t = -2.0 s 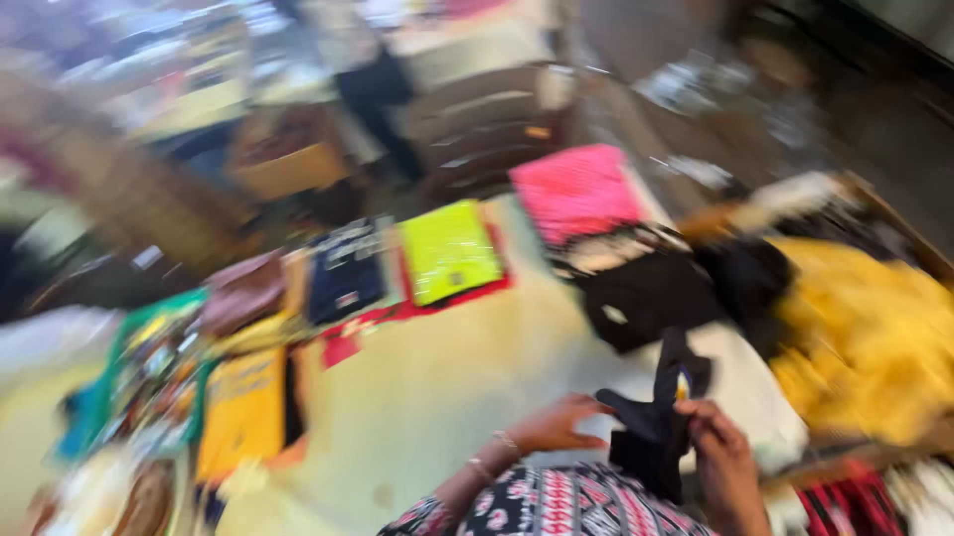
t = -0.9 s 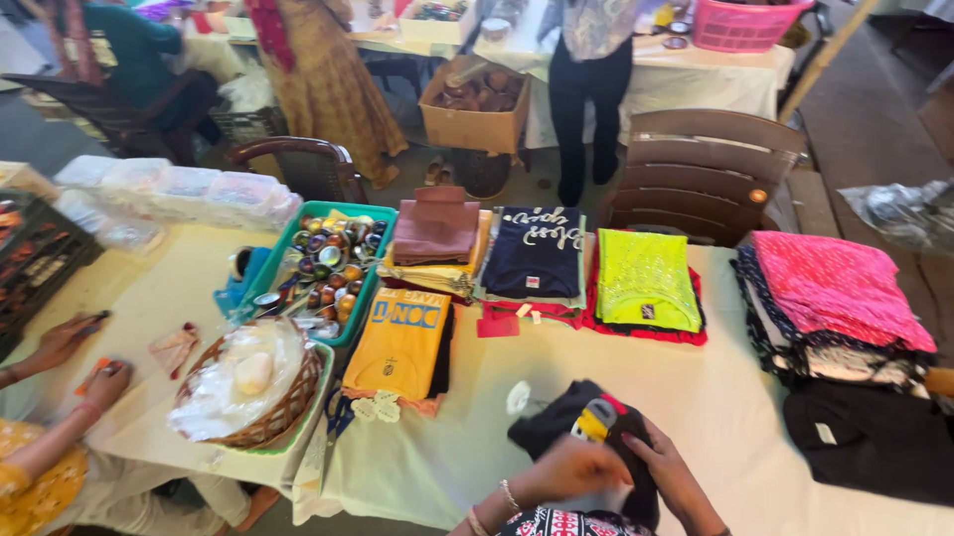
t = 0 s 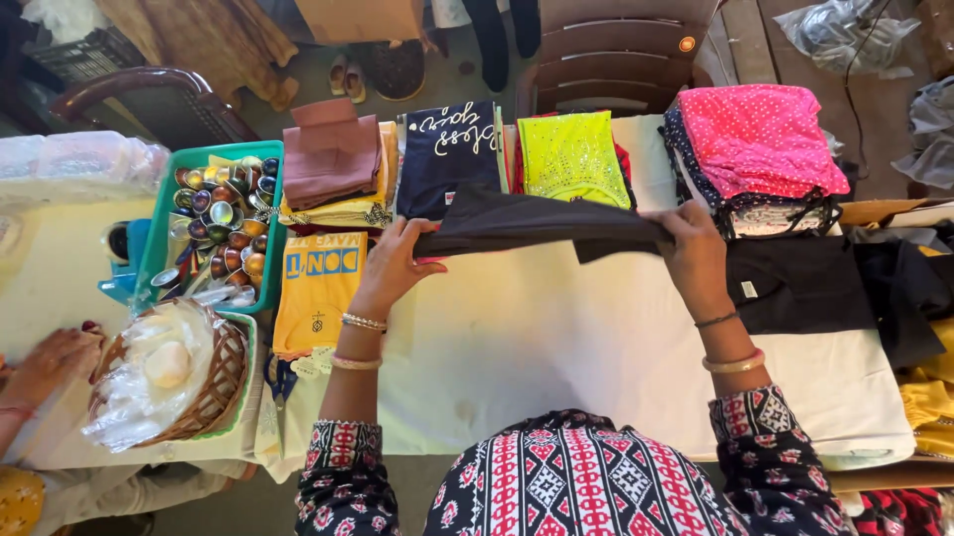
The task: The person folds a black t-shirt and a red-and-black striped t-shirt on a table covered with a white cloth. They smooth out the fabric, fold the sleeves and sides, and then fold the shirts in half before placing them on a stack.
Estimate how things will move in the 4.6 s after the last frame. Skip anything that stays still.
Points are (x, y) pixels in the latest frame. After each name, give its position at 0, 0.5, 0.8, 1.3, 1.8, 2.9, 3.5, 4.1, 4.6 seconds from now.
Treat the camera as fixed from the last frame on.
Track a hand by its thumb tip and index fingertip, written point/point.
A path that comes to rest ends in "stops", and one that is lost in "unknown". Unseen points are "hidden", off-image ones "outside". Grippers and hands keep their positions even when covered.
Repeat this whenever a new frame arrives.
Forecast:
black t-shirt with colorful lettering: (540, 226) (531, 314) (529, 315) (524, 320) (537, 338) (522, 326) (543, 212) (546, 325) (542, 316)
left hand: (438, 265)/(429, 231) (444, 368)/(452, 355) (446, 387)/(454, 372) (429, 334)/(420, 331) (452, 291)/(445, 290) (442, 393)/(426, 389) (411, 224)/(396, 215) (453, 413)/(461, 401) (452, 395)/(458, 387)
right hand: (655, 235)/(647, 213) (634, 356)/(625, 350) (626, 365)/(624, 358) (632, 297)/(635, 286) (615, 289)/(618, 283) (596, 370)/(611, 341) (682, 209)/(688, 193) (660, 397)/(650, 388) (654, 376)/(652, 366)

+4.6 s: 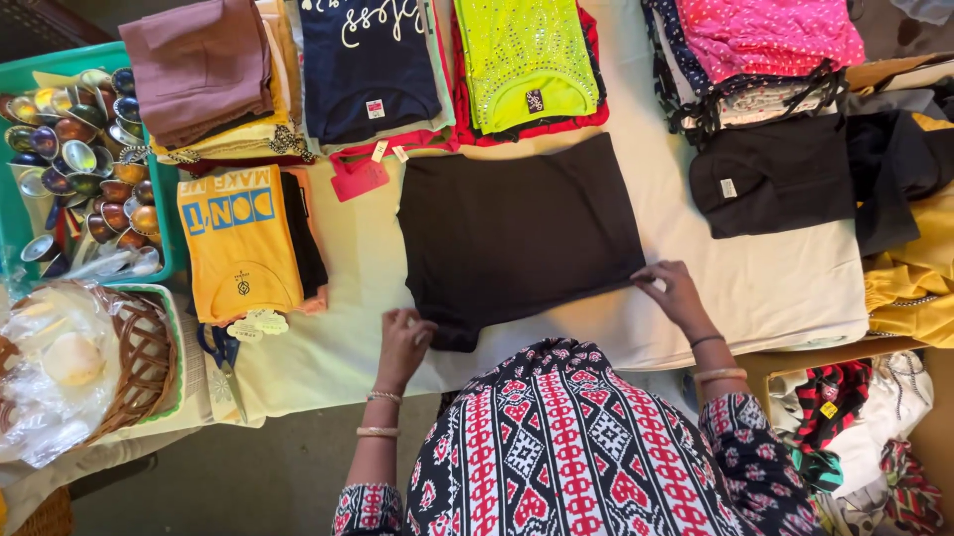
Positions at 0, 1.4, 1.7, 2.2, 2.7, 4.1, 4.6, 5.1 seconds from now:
black t-shirt with colorful lettering: (517, 235) (523, 251) (520, 252) (525, 259) (530, 274) (523, 262) (514, 272) (535, 265)
left hand: (428, 335)/(433, 326) (406, 337)/(415, 326) (420, 338)/(421, 332) (432, 197)/(416, 185) (435, 297)/(443, 293) (451, 309)/(421, 297) (431, 331)/(398, 328) (497, 336)/(501, 319)
right hand: (639, 287)/(637, 276) (650, 286)/(641, 275) (639, 296)/(637, 283) (594, 193)/(590, 158) (639, 237)/(621, 225) (600, 225)/(601, 206) (411, 254)/(399, 224) (495, 220)/(487, 214)

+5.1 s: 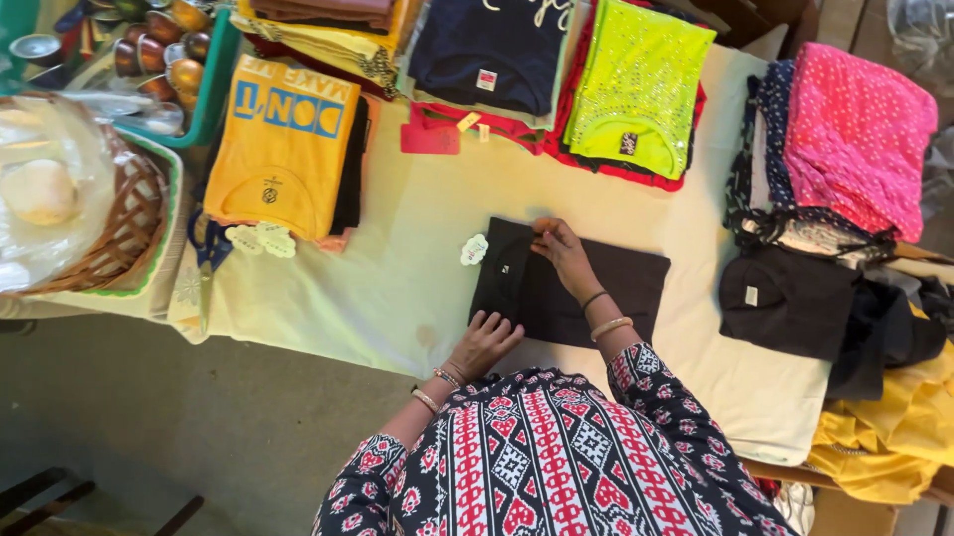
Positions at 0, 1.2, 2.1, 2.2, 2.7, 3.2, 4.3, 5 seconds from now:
left hand: (507, 343)/(518, 328) (493, 326)/(503, 313) (463, 275)/(454, 269) (465, 271)/(457, 267) (471, 289)/(473, 275) (486, 312)/(489, 288) (486, 315)/(495, 285) (493, 310)/(493, 284)
right hand: (547, 231)/(539, 222) (518, 215)/(515, 200) (628, 329)/(634, 324) (631, 327)/(637, 321) (640, 334)/(652, 331) (614, 305)/(616, 306) (530, 263)/(519, 243) (523, 304)/(520, 292)

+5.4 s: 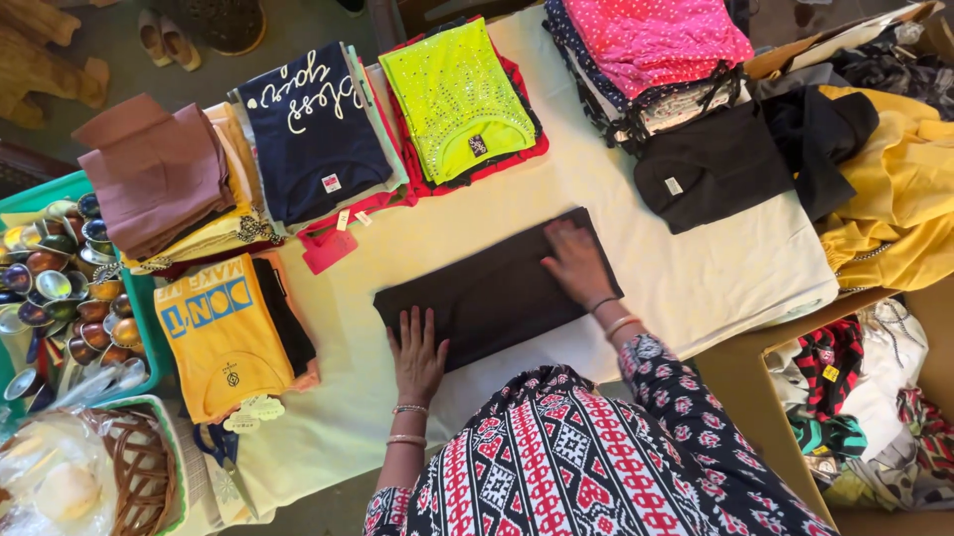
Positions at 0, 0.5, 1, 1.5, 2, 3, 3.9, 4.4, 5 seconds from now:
black t-shirt with colorful lettering: (499, 293) (491, 292) (471, 296) (427, 318) (428, 320) (427, 316) (374, 305) (360, 337) (371, 326)
left hand: (447, 339)/(428, 309) (453, 329)/(439, 305) (494, 316)/(481, 286) (387, 321)/(399, 306) (400, 322)/(377, 307) (438, 312)/(411, 283) (399, 325)/(394, 310) (367, 345)/(369, 326) (380, 337)/(377, 315)
right hand: (543, 261)/(549, 226) (563, 238)/(593, 211) (553, 236)/(563, 229) (408, 331)/(406, 310) (477, 294)/(469, 264) (497, 319)/(500, 284) (400, 248)/(393, 222) (402, 271)/(390, 293) (420, 304)/(418, 243)

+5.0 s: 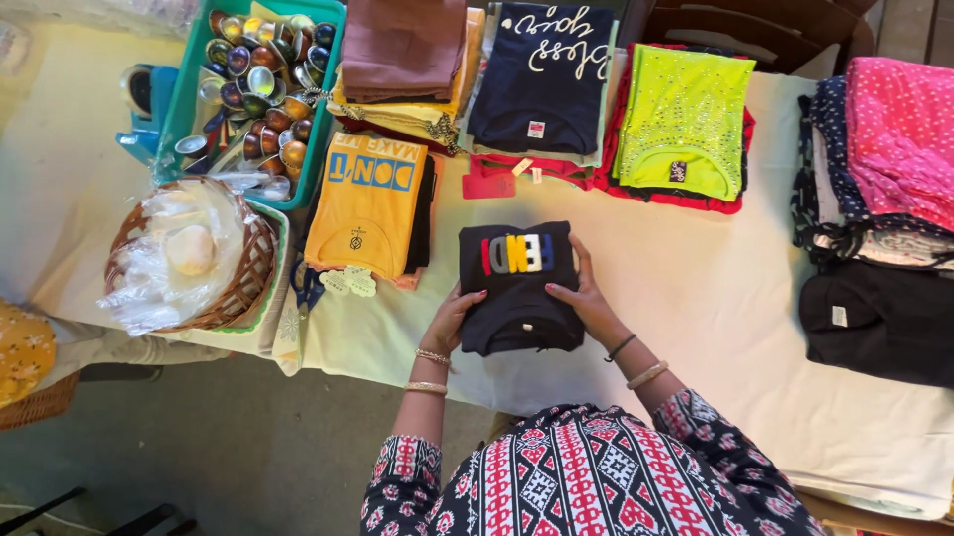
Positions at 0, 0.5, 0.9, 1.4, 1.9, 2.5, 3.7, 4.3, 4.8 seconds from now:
black t-shirt with colorful lettering: (519, 287) (511, 289) (504, 290) (359, 167) (347, 187) (359, 188) (308, 185) stops
left hand: (482, 295)/(486, 274) (484, 323)/(467, 289) (469, 314)/(463, 283) (311, 191)/(307, 148) (299, 219)/(287, 193) (395, 196)/(359, 169) (511, 444)/(526, 408) unknown
right hand: (547, 289)/(570, 235) (535, 323)/(537, 284) (527, 323)/(531, 283) (396, 200)/(402, 147) (377, 250)/(376, 204) (533, 336)/(520, 309) (575, 362)/(573, 337) outside outside

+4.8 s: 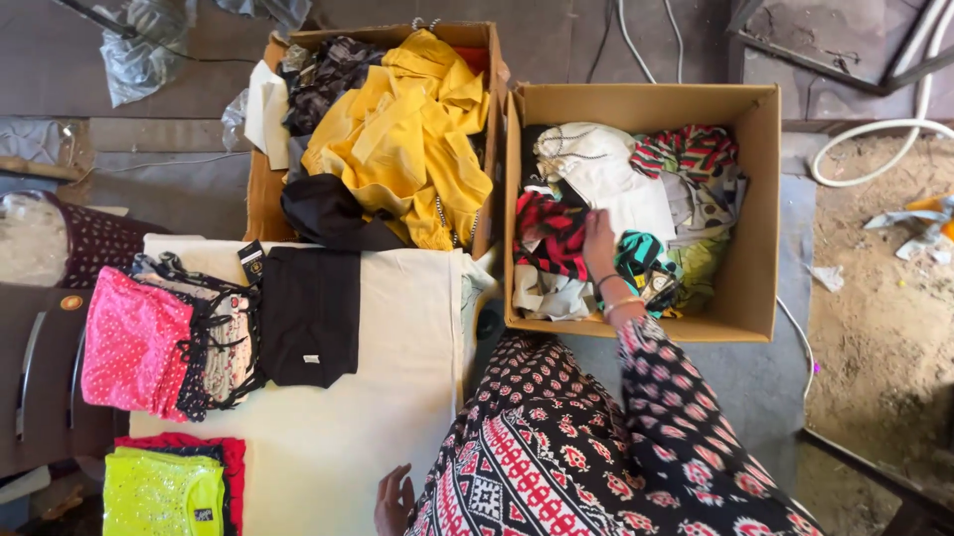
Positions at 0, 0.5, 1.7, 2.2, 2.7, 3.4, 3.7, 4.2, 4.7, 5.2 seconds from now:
red-and-black striped t-shirt: (555, 235) (403, 354) outside outside outside outside outside (360, 533) outside outside
left hand: (410, 474)/(407, 460) (401, 465)/(350, 434) outside outside outside outside outside outside outside outside
right hand: (590, 211)/(591, 213) (392, 475)/(392, 466) outside (311, 526)/(295, 531) (315, 472)/(292, 486) (391, 445)/(365, 441) (392, 433)/(381, 424) (298, 483)/(274, 480) (276, 473)/(274, 458) (296, 493)/(267, 467)

